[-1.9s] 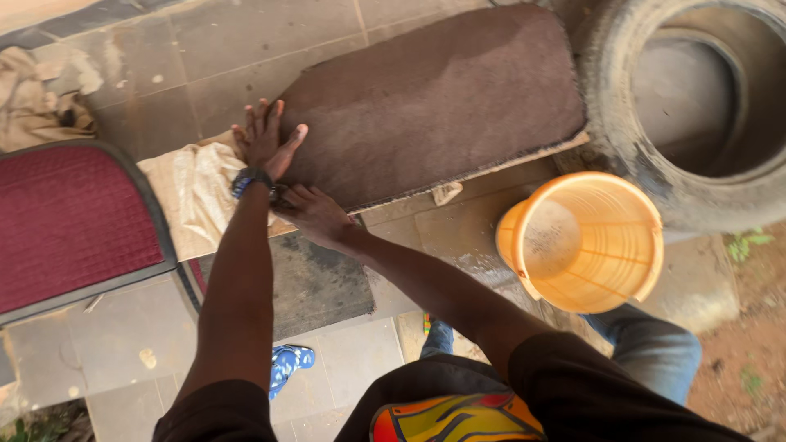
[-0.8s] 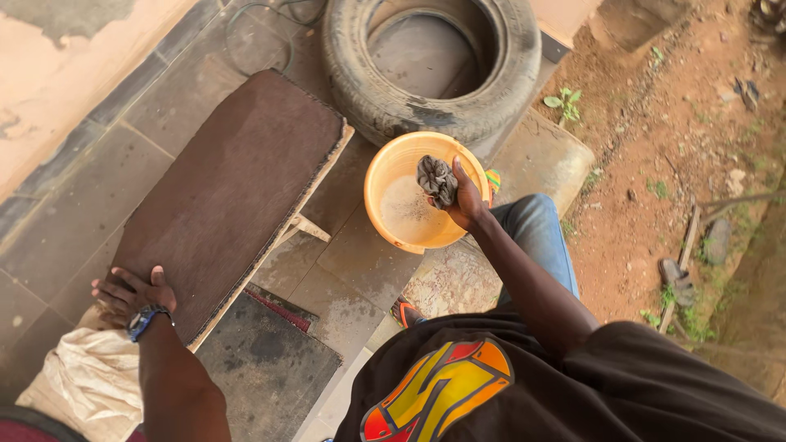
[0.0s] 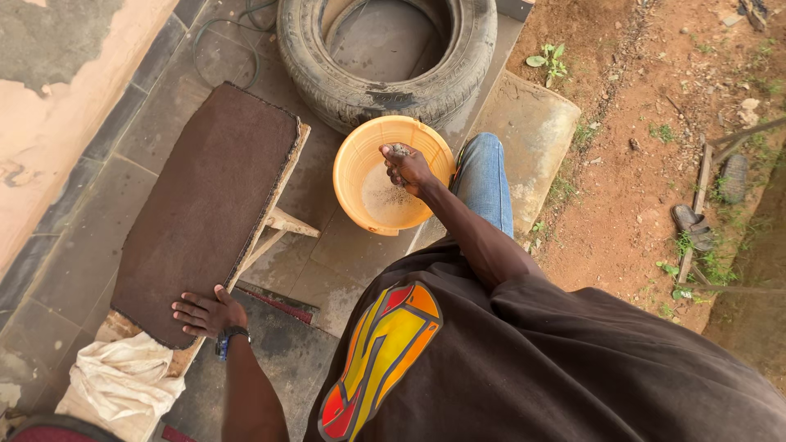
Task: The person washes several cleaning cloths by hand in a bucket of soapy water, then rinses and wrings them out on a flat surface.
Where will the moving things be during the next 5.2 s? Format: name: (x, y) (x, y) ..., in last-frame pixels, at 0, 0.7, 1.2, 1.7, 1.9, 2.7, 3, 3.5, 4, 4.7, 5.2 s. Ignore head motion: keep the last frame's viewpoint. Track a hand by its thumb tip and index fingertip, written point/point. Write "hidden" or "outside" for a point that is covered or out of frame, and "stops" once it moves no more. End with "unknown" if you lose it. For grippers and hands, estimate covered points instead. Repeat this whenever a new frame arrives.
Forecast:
small gray cleaning cloth: (398, 153) (380, 162) (403, 203) (397, 198) (392, 198) (389, 203) (389, 197) (386, 189) (387, 193) (401, 198) (401, 198)
left hand: (215, 283)/(177, 294) (223, 290)/(177, 303) (259, 285)/(183, 288) (277, 280)/(204, 286) (274, 285)/(202, 290) (288, 288)/(242, 301) (361, 282)/(339, 280) (365, 251)/(359, 246) (380, 248)/(377, 247) (335, 170)/(348, 163) (360, 157)/(366, 154)
right hand: (384, 151)/(381, 149) (376, 145)/(381, 159) (406, 196)/(415, 185) (394, 186)/(402, 201) (391, 182)/(402, 194) (392, 194)/(387, 195) (395, 201)/(392, 191) (391, 173)/(388, 182) (397, 226)/(401, 216) (352, 214)/(355, 217) (351, 236)/(353, 239)

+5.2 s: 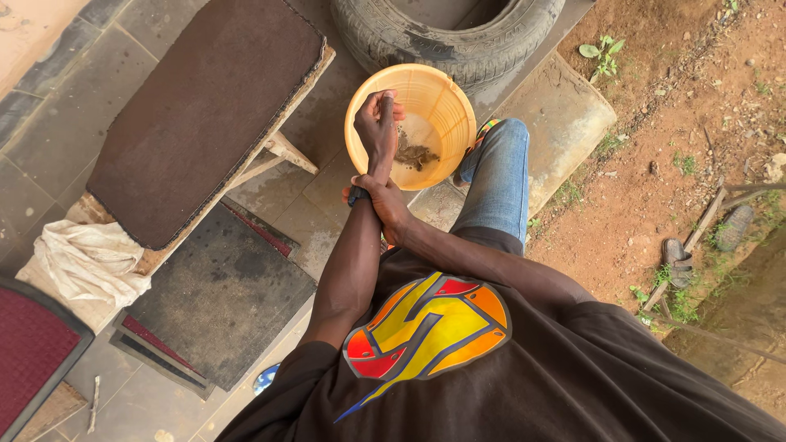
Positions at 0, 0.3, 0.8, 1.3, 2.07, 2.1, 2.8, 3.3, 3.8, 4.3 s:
small gray cleaning cloth: (415, 155) (415, 155) (415, 155) (413, 155) (414, 151) (417, 150) (413, 136) (409, 145) (401, 122) (416, 130)
left hand: (388, 92)/(395, 92) (401, 98)/(407, 100) (396, 129)/(390, 128) (409, 158)/(399, 143) (426, 148)/(417, 153) (427, 146)/(419, 151) (406, 114)/(400, 96) (386, 116)/(396, 121) (401, 102)/(404, 97) (415, 117)/(415, 107)
right hand: (358, 176)/(359, 180) (363, 182)/(367, 188) (428, 143)/(435, 149) (429, 144)/(432, 146) (421, 132)/(412, 148) (419, 129)/(407, 144) (422, 112)/(400, 125) (405, 126)/(396, 135) (421, 129)/(403, 149) (425, 108)/(403, 123)

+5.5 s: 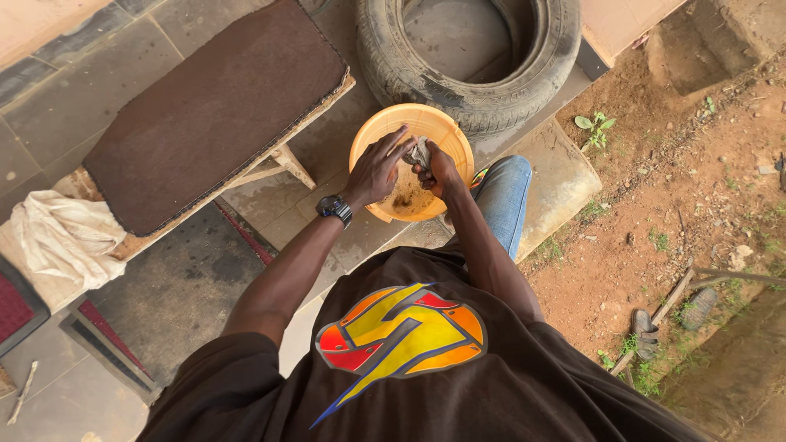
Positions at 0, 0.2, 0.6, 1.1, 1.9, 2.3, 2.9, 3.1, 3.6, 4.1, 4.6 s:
small gray cleaning cloth: (419, 155) (425, 164) (419, 150) (418, 138) (433, 150) (424, 167) (423, 172) (423, 174) (422, 178) (415, 175) (428, 154)
left hand: (396, 158)/(411, 133) (412, 161)/(436, 135) (409, 154)/(428, 119) (410, 168)/(427, 154) (415, 151)/(442, 123) (415, 155)/(416, 145) (418, 182)/(418, 174) (416, 184)/(419, 172) (411, 186)/(413, 183) (403, 192)/(407, 165) (210, 181)/(191, 160)
right hand: (430, 139)/(419, 153) (426, 140)/(419, 156) (425, 135)/(419, 154) (417, 133)/(421, 147) (433, 124)/(438, 150) (429, 142)/(421, 158) (425, 172)/(426, 169) (424, 175)/(426, 164) (424, 162)/(424, 179) (421, 158)/(422, 177) (429, 157)/(435, 153)

